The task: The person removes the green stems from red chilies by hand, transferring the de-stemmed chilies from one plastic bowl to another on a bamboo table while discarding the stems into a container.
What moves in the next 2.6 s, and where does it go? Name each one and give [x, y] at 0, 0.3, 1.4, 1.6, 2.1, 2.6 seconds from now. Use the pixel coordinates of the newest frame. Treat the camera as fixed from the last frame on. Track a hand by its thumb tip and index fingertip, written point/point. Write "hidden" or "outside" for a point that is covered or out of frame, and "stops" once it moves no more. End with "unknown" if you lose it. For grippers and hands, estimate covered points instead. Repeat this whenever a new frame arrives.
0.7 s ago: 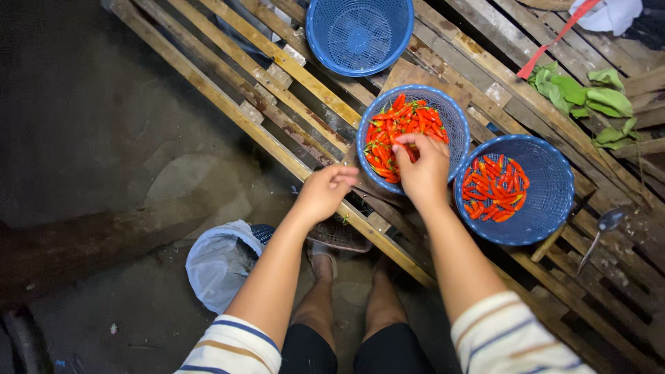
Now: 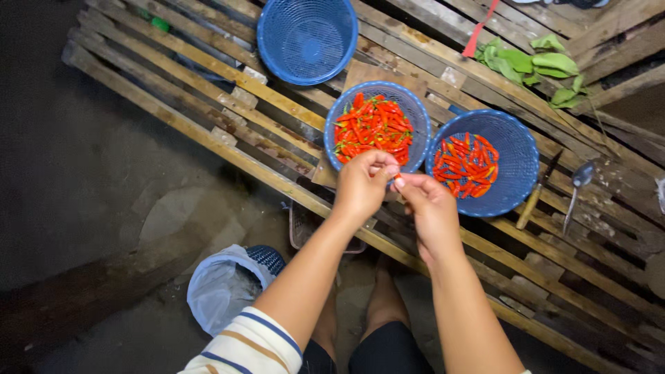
small red chili: [396, 178] [429, 174] hidden hidden hidden hidden
small red chili: hidden hidden [395, 151] [376, 161] [394, 167] [461, 178]
left hand: [395, 168]/[394, 165] [414, 169]/[413, 169] [339, 177]/[337, 166] [367, 155]/[362, 146] [390, 160]/[390, 161] [388, 195]/[384, 198]
right hand: [401, 181]/[398, 178] [433, 185]/[429, 184] [383, 149]/[390, 145] [383, 146]/[385, 133] [399, 169]/[403, 163] [443, 171]/[447, 166]

